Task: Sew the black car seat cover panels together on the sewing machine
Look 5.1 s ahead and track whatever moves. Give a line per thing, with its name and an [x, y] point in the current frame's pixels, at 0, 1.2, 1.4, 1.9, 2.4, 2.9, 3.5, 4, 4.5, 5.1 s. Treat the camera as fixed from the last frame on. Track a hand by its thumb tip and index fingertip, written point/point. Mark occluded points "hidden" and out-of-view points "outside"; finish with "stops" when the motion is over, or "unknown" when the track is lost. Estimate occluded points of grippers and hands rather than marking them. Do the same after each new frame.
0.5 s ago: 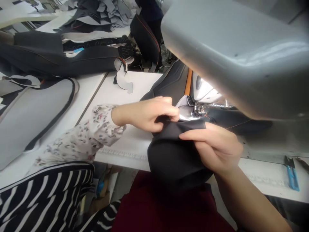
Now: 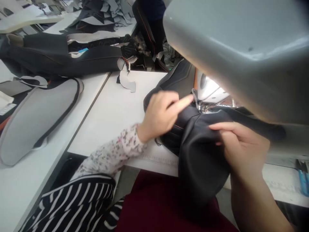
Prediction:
black car seat cover with orange stripe: [194, 132] [201, 137] [204, 136] [204, 138] [204, 137] [205, 142] [197, 129] [191, 128] [184, 120] [203, 131]
blue thread snips: [303, 177] [303, 177] [303, 177] [303, 177] [303, 177] [303, 177] outside [281, 149] [270, 146] [256, 142]
left hand: [183, 123]/[201, 111] [191, 135]/[201, 127] [192, 134]/[202, 126] [194, 135]/[198, 136] [195, 131]/[199, 135] [224, 143]/[230, 135] [252, 149]/[242, 117] [239, 141]/[234, 117] [230, 145]/[225, 142] [222, 155]/[246, 130]
right hand: [222, 130]/[211, 126] [219, 118]/[208, 115] [218, 117]/[209, 114] [219, 116]/[208, 114] [219, 111]/[209, 107] [218, 121]/[209, 113] [306, 182]/[301, 183] [275, 153]/[268, 130] unknown

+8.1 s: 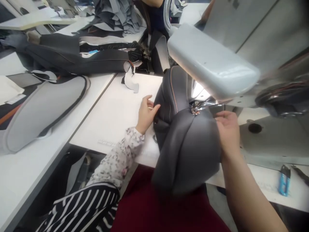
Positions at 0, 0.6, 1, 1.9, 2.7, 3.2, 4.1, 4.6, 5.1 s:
black car seat cover with orange stripe: [186, 132] [189, 135] [194, 137] [196, 131] [184, 125] [189, 126] [192, 126] [197, 125] [192, 126]
left hand: [161, 106]/[154, 98] [179, 134]/[193, 136] [182, 132]/[192, 136] [170, 119]/[176, 118] [171, 101]/[163, 107] [178, 136]/[189, 135] [185, 117]/[194, 121] [195, 144]/[208, 145] [176, 135]/[195, 134]
right hand: [218, 123]/[218, 114] [218, 138]/[204, 137] [220, 129]/[211, 131] unknown

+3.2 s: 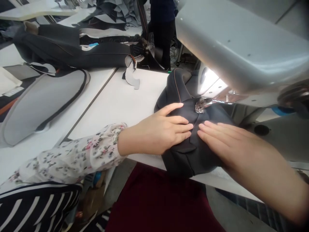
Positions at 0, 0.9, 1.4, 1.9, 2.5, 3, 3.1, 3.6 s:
black car seat cover with orange stripe: [193, 126] [196, 125] [201, 124] [197, 125] [198, 121] [198, 120] [199, 118] [191, 123]
left hand: [181, 136]/[192, 135] [189, 116]/[198, 121] [199, 145]/[213, 147] [178, 134]/[199, 135] [176, 143]/[195, 142] [179, 132]/[190, 140] [180, 130]/[189, 138] [186, 120]/[189, 128]
right hand: [220, 144]/[199, 134] [228, 129]/[220, 113] [227, 169]/[219, 169] [204, 149]/[200, 147] [194, 163]/[193, 146] [192, 155]/[197, 134] [193, 153]/[196, 132] [197, 143]/[197, 127]

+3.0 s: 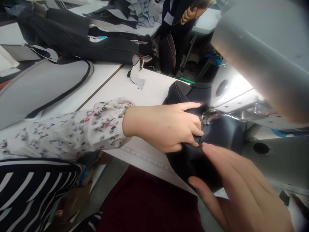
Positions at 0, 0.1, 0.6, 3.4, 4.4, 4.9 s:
black car seat cover with orange stripe: [205, 132] [205, 131] [196, 134] [201, 132] [205, 150] [205, 153]
left hand: [183, 142]/[192, 152] [184, 140]/[192, 150] [192, 130]/[193, 139] [223, 132]/[206, 129] [215, 128]/[197, 133] [207, 141]/[204, 135]
right hand: [195, 170]/[203, 149] [196, 168]/[203, 146] [201, 158]/[203, 140] [182, 153]/[177, 153] [209, 163]/[186, 138] [182, 181]/[176, 163]

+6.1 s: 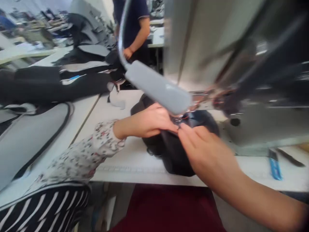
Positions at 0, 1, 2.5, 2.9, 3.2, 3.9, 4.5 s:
black car seat cover with orange stripe: [176, 139] [175, 133] [169, 119] [172, 119] [163, 122] [168, 124] [175, 127]
left hand: [164, 129]/[177, 131] [163, 129]/[174, 133] [170, 129]/[187, 125] [149, 129]/[147, 129] [145, 154]/[145, 152] [205, 174]/[178, 140] [206, 176]/[181, 135]
right hand: [188, 142]/[179, 129] [192, 135]/[180, 126] [176, 175]/[170, 177] [174, 152]/[167, 151] [175, 156]/[175, 156] [195, 160]/[185, 148] [205, 145]/[187, 137]

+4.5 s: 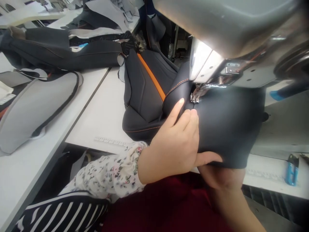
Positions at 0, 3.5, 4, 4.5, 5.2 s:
black car seat cover with orange stripe: [193, 110] [181, 96] [177, 90] [174, 93] [177, 111]
left hand: [224, 167]/[198, 120] [194, 125]/[203, 122] [196, 118]/[207, 114] [148, 110]/[147, 106] [132, 95]/[121, 112]

